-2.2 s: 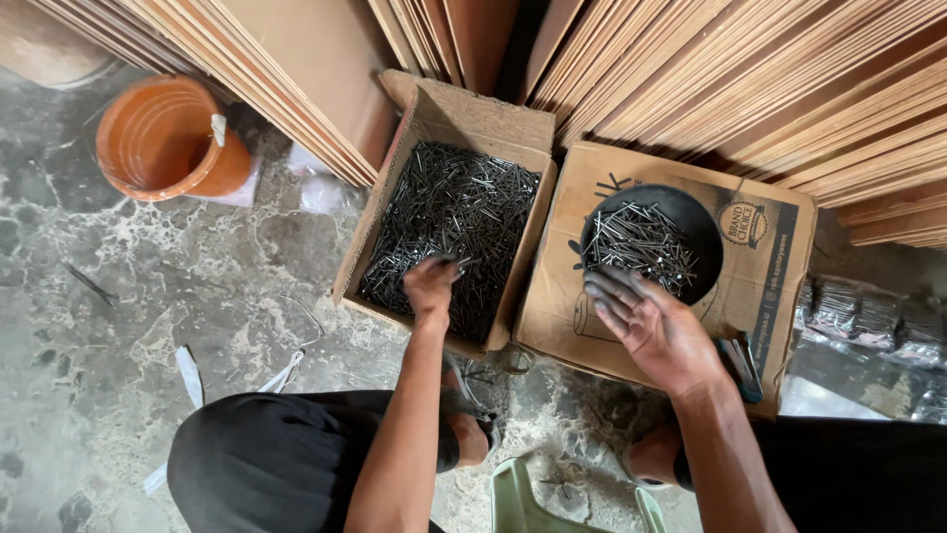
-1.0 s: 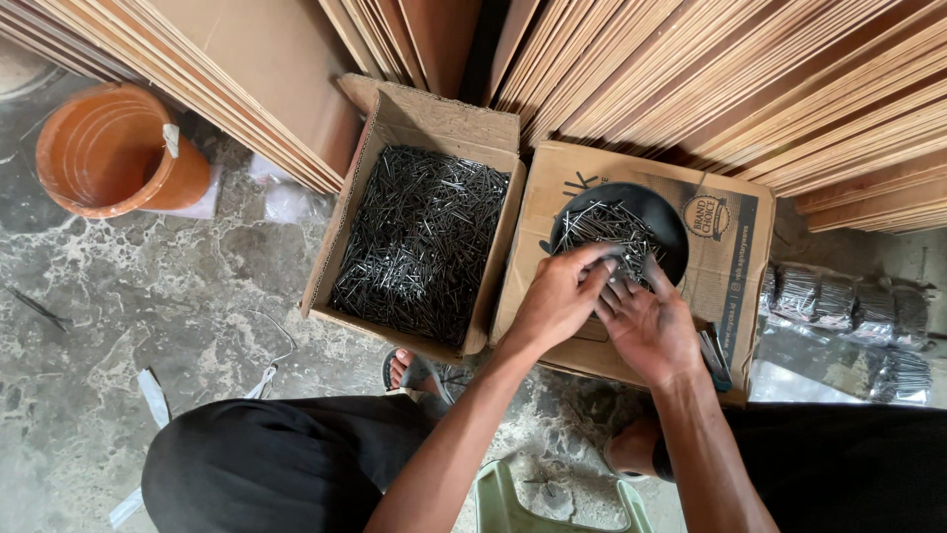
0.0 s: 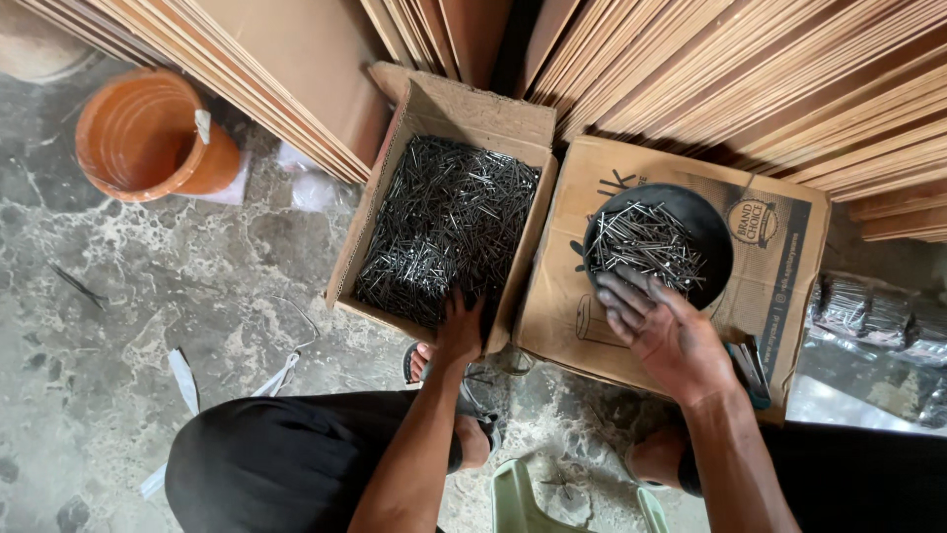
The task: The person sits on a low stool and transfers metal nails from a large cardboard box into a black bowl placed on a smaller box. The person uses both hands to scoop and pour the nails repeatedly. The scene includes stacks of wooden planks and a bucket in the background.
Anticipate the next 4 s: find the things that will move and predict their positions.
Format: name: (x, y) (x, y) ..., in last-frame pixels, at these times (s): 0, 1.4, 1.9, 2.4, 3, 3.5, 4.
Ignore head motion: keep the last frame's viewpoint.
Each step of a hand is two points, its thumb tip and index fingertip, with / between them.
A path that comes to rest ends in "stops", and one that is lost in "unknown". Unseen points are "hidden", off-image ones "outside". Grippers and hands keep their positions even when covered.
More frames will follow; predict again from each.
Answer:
handful of metal nails: hidden (447, 302) (622, 262) (662, 290) hidden hidden hidden
left hand: (473, 341)/(483, 295) (457, 307)/(464, 312) (607, 278)/(618, 274) (663, 296)/(660, 261) (442, 292)/(432, 269) (447, 292)/(443, 281) (458, 285)/(456, 284)
right hand: (654, 280)/(619, 267) (653, 288)/(618, 276) (646, 276)/(609, 266) (684, 278)/(670, 284) (688, 269)/(642, 267) (688, 278)/(647, 274) (636, 296)/(612, 279)

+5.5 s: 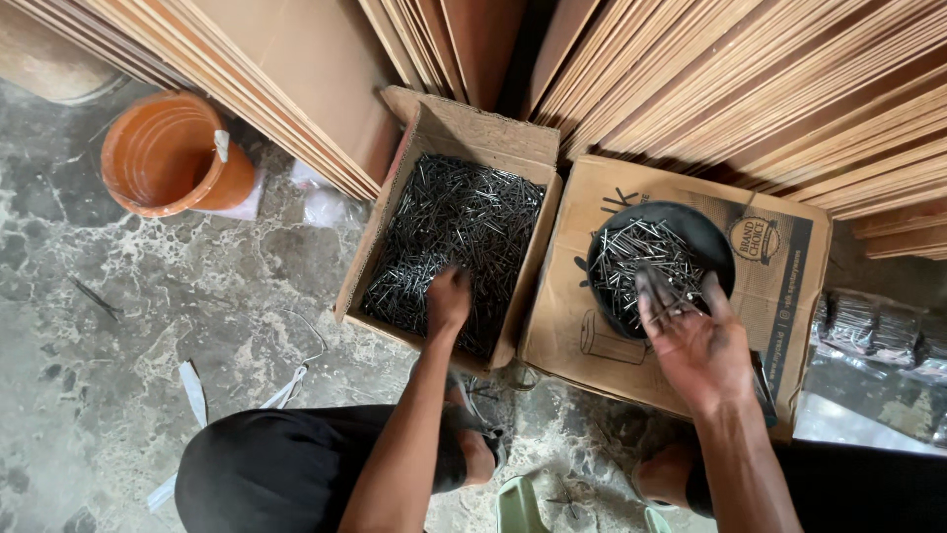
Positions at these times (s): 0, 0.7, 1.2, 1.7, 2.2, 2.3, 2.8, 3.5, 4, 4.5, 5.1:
handful of metal nails: hidden hidden hidden (457, 305) (599, 272) (635, 287) (670, 319) hidden hidden hidden hidden
left hand: (466, 277)/(473, 274) (460, 316)/(460, 303) (473, 323)/(472, 318) (466, 304)/(468, 300) (610, 280)/(621, 272) (620, 310)/(639, 300) (660, 357)/(663, 342) (461, 332)/(464, 299) (464, 332)/(474, 304) (467, 314)/(471, 314) (471, 292)/(471, 288)
right hand: (711, 275)/(659, 273) (734, 278)/(657, 269) (672, 297)/(635, 282) (638, 306)/(612, 294) (643, 293)/(589, 308) (671, 283)/(592, 289) (676, 295)/(647, 294) (689, 294)/(654, 282) (667, 302)/(631, 286) (658, 306)/(622, 286) (653, 309)/(622, 290)

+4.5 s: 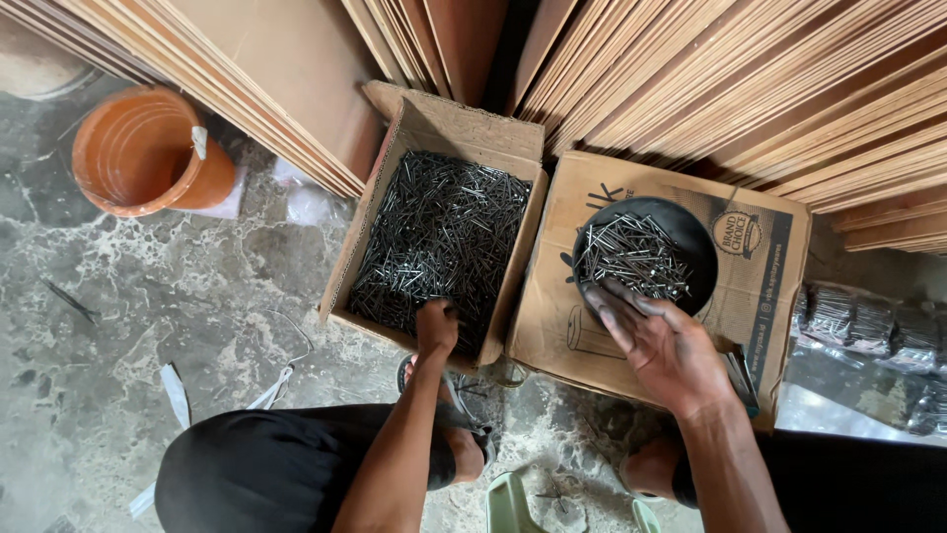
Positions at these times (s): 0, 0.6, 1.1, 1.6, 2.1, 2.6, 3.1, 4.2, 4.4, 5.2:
handful of metal nails: (444, 306) (444, 290) (643, 307) (645, 300) hidden hidden hidden hidden hidden hidden
handful of metal nails: hidden hidden hidden hidden hidden hidden (444, 306) (643, 308) (636, 301) hidden
left hand: (454, 312)/(457, 312) (457, 289)/(457, 285) (630, 317)/(649, 311) (633, 334)/(638, 324) (468, 312)/(465, 293) (459, 334)/(468, 312) (456, 316)/(459, 307) (614, 339)/(648, 339) (602, 295)/(618, 285) (464, 332)/(472, 305)
right hand: (639, 301)/(604, 282) (634, 304)/(604, 285) (657, 286)/(616, 293) (658, 289)/(640, 288) (681, 277)/(645, 271) (676, 280)/(632, 274) (664, 286)/(620, 270) (653, 295)/(630, 293) (651, 291)/(630, 276) (654, 291)/(635, 273)

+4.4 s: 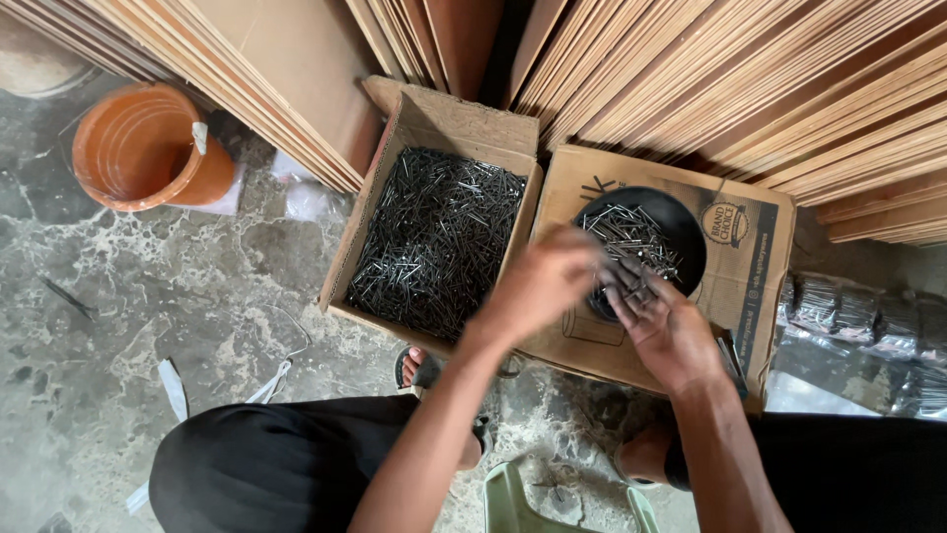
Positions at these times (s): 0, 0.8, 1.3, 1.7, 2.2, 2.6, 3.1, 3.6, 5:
handful of metal nails: hidden hidden hidden hidden (450, 287) (578, 255) (647, 295) hidden hidden
left hand: (599, 278)/(615, 267) (463, 323)/(470, 298) (464, 321)/(475, 308) (467, 329)/(472, 326) (465, 293)/(467, 288) (573, 255)/(579, 252) (645, 330)/(640, 331) (460, 317)/(463, 297) (462, 332)/(470, 327)
right hand: (646, 274)/(625, 261) (649, 274)/(630, 259) (647, 278)/(628, 264) (646, 278)/(626, 267) (636, 277)/(616, 264) (627, 269)/(583, 274) (636, 266)/(617, 277) (689, 260)/(646, 258) (674, 271)/(633, 255)

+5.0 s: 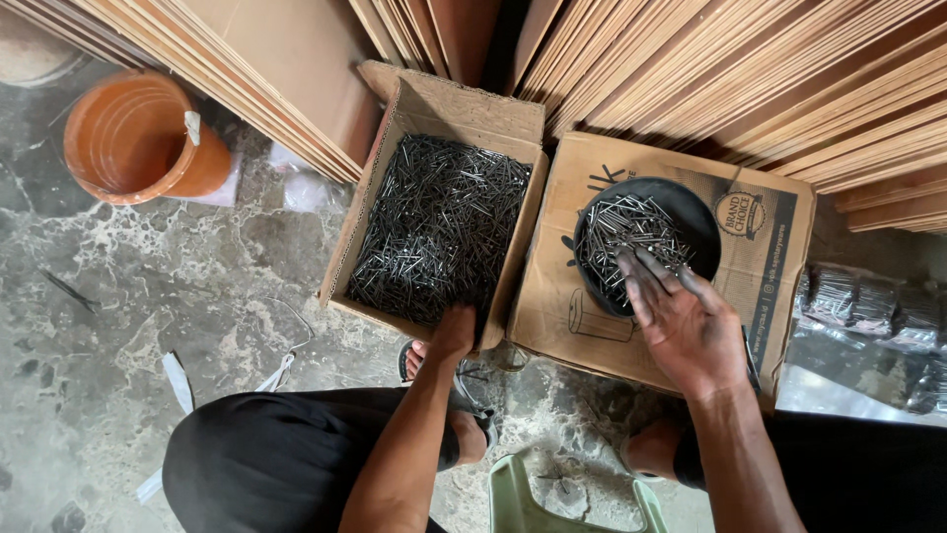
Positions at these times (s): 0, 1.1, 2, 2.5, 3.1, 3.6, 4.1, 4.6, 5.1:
handful of metal nails: hidden hidden hidden hidden hidden (446, 298) (444, 287) (595, 247) (654, 275)
left hand: (466, 324)/(474, 320) (543, 231)/(547, 219) (460, 275)/(466, 266) (463, 322)/(470, 298) (464, 325)/(467, 315) (458, 302)/(460, 298) (458, 295)/(455, 288) (596, 250)/(605, 244) (572, 233)/(580, 226)
right hand: (686, 270)/(642, 251) (646, 271)/(606, 261) (695, 255)/(673, 251) (685, 278)/(660, 234) (701, 267)/(691, 253) (685, 273)/(656, 231) (676, 280)/(646, 242) (663, 255)/(604, 262) (674, 262)/(652, 257)

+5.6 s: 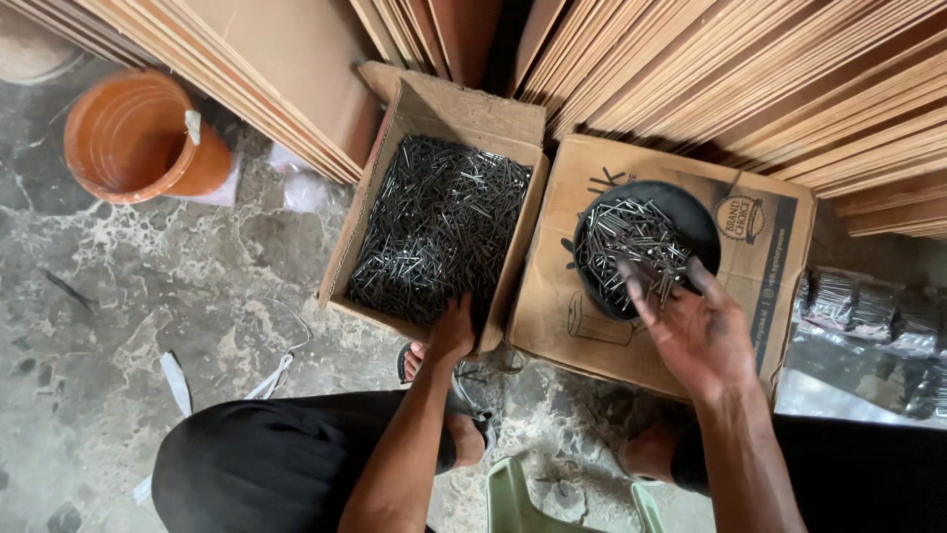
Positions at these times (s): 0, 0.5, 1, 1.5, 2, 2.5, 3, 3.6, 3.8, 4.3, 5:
handful of metal nails: hidden hidden (447, 301) (439, 281) (535, 276) (631, 276) hidden hidden hidden hidden hidden
handful of metal nails: hidden hidden hidden hidden hidden hidden hidden hidden hidden (443, 294) (636, 282)
left hand: (466, 327)/(466, 295) (463, 323)/(471, 319) (452, 312)/(459, 310) (451, 280)/(452, 279) (544, 273)/(546, 265) (601, 264)/(611, 234) (465, 329)/(469, 304) (471, 325)/(482, 325) (467, 322)/(468, 317) (460, 301)/(460, 296) (628, 304)/(646, 287)
right hand: (699, 253)/(648, 258) (685, 265)/(642, 269) (710, 254)/(657, 269) (726, 245)/(655, 250) (618, 266)/(619, 258) (658, 270)/(626, 276) (679, 260)/(636, 253) (669, 264)/(631, 257) (667, 266)/(633, 259) (657, 272)/(629, 258) (659, 278)/(620, 276)

